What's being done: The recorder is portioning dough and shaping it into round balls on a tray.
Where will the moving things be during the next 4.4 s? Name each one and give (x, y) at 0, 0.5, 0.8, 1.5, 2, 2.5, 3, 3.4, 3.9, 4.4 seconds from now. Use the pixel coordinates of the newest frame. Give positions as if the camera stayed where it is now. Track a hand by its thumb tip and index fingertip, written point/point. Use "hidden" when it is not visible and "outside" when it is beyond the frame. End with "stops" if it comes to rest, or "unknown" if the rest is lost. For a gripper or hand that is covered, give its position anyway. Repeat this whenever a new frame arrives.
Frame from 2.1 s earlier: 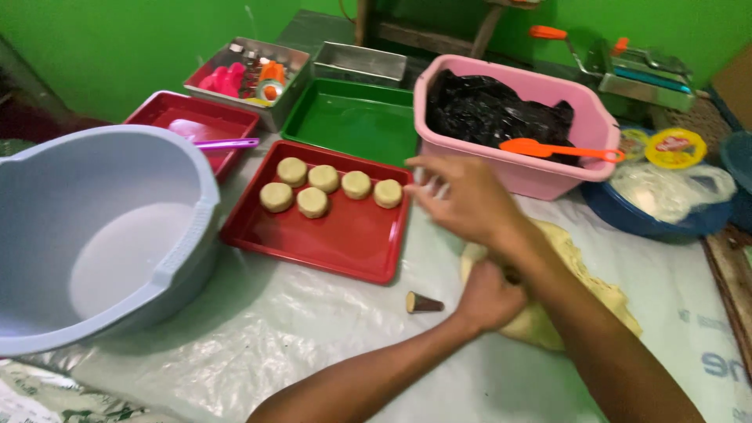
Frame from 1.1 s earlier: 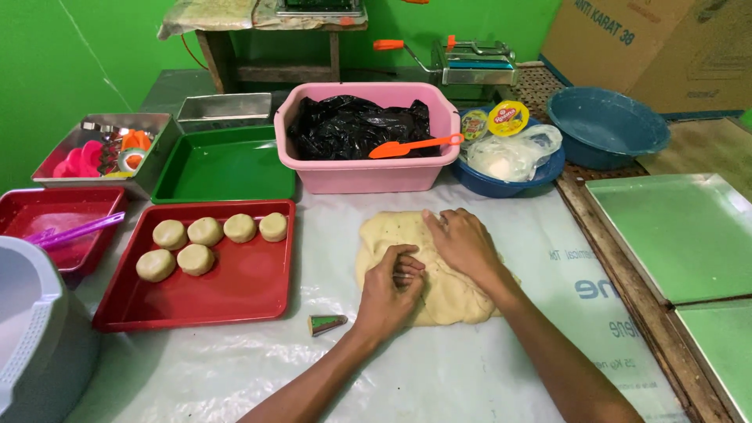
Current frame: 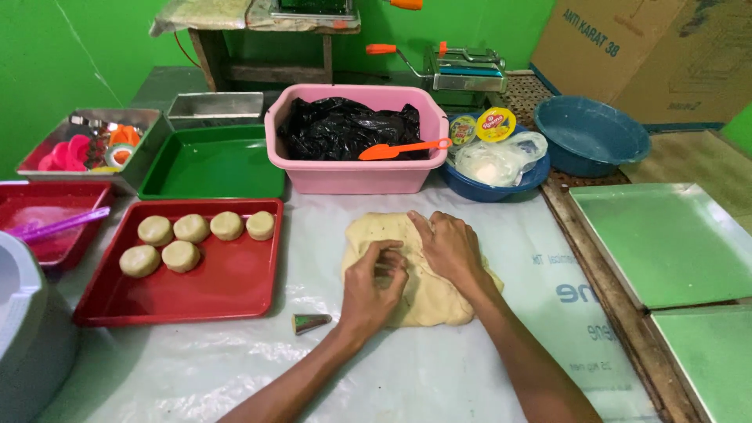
small portion of pale dough: hidden hidden hidden (453, 225) (469, 228) (447, 238) (422, 235) (394, 232) (391, 233) (394, 247)
left hand: (401, 268)/(400, 245) (430, 241)/(415, 210) (440, 248)/(427, 216) (444, 251)/(433, 225) (441, 253)/(435, 219) (432, 246)/(428, 217) (408, 233)/(415, 211) (401, 213)/(412, 207) (414, 231)/(414, 218) (418, 235)/(405, 270)
right hand: (413, 215)/(430, 233) (422, 212)/(433, 238) (432, 207)/(438, 238) (438, 207)/(446, 238) (457, 202)/(459, 235) (465, 199)/(453, 234) (445, 218)/(424, 228) (409, 246)/(401, 225) (430, 226)/(428, 242) (438, 244)/(439, 227)

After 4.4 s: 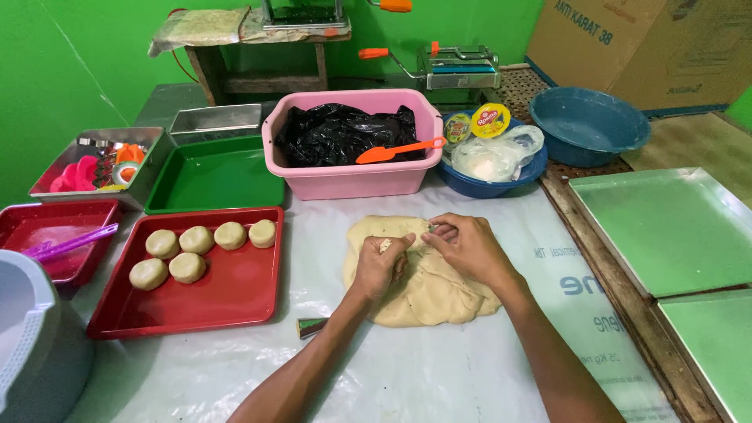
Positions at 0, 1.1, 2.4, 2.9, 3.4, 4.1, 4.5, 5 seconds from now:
small portion of pale dough: (387, 247) (403, 251) (399, 248) (396, 242) (388, 245) (395, 249) (401, 253) hidden
left hand: (410, 234)/(398, 269) (408, 232)/(405, 255) (398, 219)/(415, 245) (415, 240)/(417, 252) (409, 236)/(397, 258) (394, 219)/(402, 253) (405, 237)/(416, 251) (372, 214)/(423, 227)
right hand: (431, 241)/(431, 225) (444, 243)/(435, 237) (417, 245)/(406, 228) (410, 257)/(410, 222) (416, 239)/(413, 221) (411, 239)/(408, 223) (416, 233)/(412, 220) (384, 259)/(383, 228)

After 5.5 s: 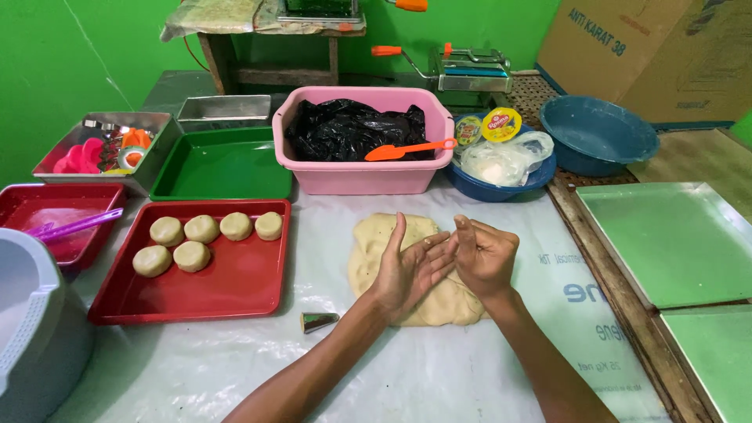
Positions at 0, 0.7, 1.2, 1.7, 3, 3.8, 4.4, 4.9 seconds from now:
left hand: (390, 212)/(450, 232) (380, 204)/(415, 206) (416, 228)/(425, 232) (415, 218)/(404, 258) (406, 219)/(447, 255) (381, 207)/(417, 205) (424, 233)/(427, 237) (407, 224)/(418, 262)
right hand: (459, 214)/(448, 259) (405, 269)/(392, 218) (427, 231)/(424, 202) (435, 230)/(416, 216) (431, 239)/(421, 223) (392, 271)/(392, 242) (446, 221)/(450, 194) (432, 245)/(434, 223)

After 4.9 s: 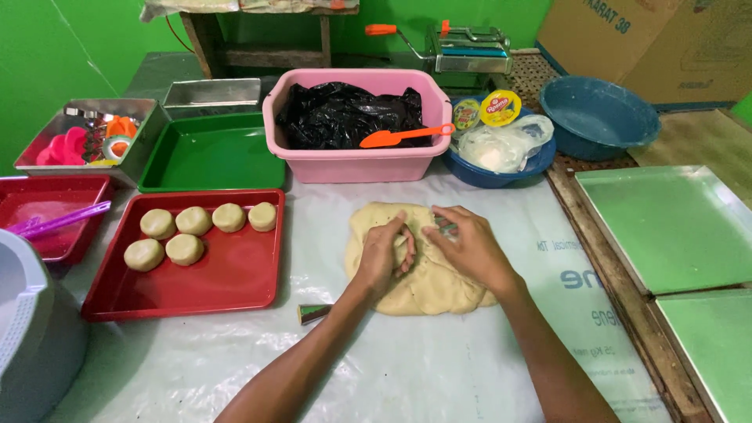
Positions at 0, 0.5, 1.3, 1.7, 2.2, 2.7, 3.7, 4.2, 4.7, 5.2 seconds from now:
small portion of pale dough: (399, 248) (406, 248) (401, 249) (401, 254) (395, 251) (397, 252) (405, 253) (400, 259) (396, 266) (389, 255)
left hand: (403, 211)/(414, 249) (414, 217)/(418, 251) (410, 208)/(424, 236) (418, 220)/(421, 237) (402, 208)/(402, 257) (403, 231)/(421, 222) (394, 203)/(415, 252) (406, 198)/(447, 218) (369, 204)/(408, 192) (406, 226)/(423, 229)
right hand: (428, 232)/(430, 210) (433, 229)/(425, 220) (426, 228)/(425, 209) (412, 237)/(402, 231) (422, 236)/(412, 217) (424, 231)/(415, 215) (411, 242)/(410, 215) (469, 212)/(460, 255) (375, 293)/(380, 237) (424, 243)/(430, 186)

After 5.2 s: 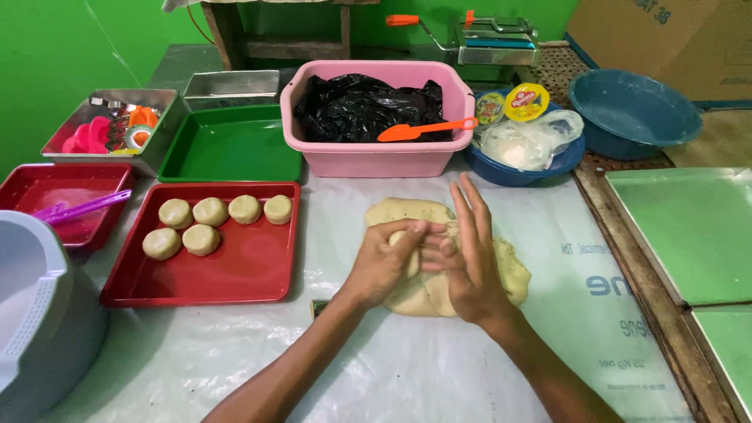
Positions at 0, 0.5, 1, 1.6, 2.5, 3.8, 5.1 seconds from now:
small portion of pale dough: (405, 250) (362, 246) hidden hidden (410, 256) (433, 268) (397, 235)
left hand: (424, 221)/(441, 225) (358, 204)/(367, 237) (335, 209)/(404, 214) (363, 248)/(374, 179) (410, 260)/(395, 176) (432, 291)/(415, 201) (412, 213)/(423, 242)
right hand: (444, 240)/(450, 181) (351, 265)/(349, 222) (401, 242)/(396, 260) (408, 251)/(392, 201) (433, 274)/(424, 193) (481, 238)/(451, 172) (393, 259)/(397, 215)

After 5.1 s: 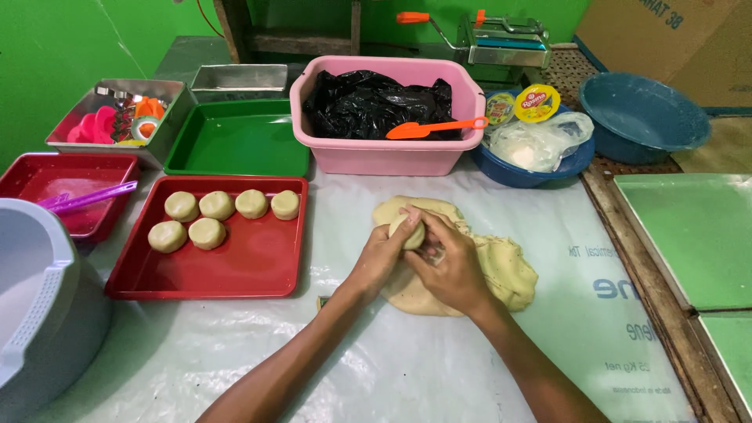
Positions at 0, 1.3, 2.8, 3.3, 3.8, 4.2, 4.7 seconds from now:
small portion of pale dough: (408, 230) (414, 240) (420, 243) (421, 250) (422, 247) (419, 244) (410, 237)
left hand: (424, 209)/(433, 239) (439, 245)/(420, 218) (429, 246)/(419, 210) (421, 237)/(416, 211) (426, 250)/(416, 213) (449, 271)/(434, 216) (434, 245)/(422, 211)
right hand: (403, 254)/(408, 211) (408, 250)/(404, 226) (407, 265)/(405, 233) (397, 264)/(401, 239) (405, 257)/(409, 239) (403, 256)/(406, 230) (410, 258)/(405, 226)

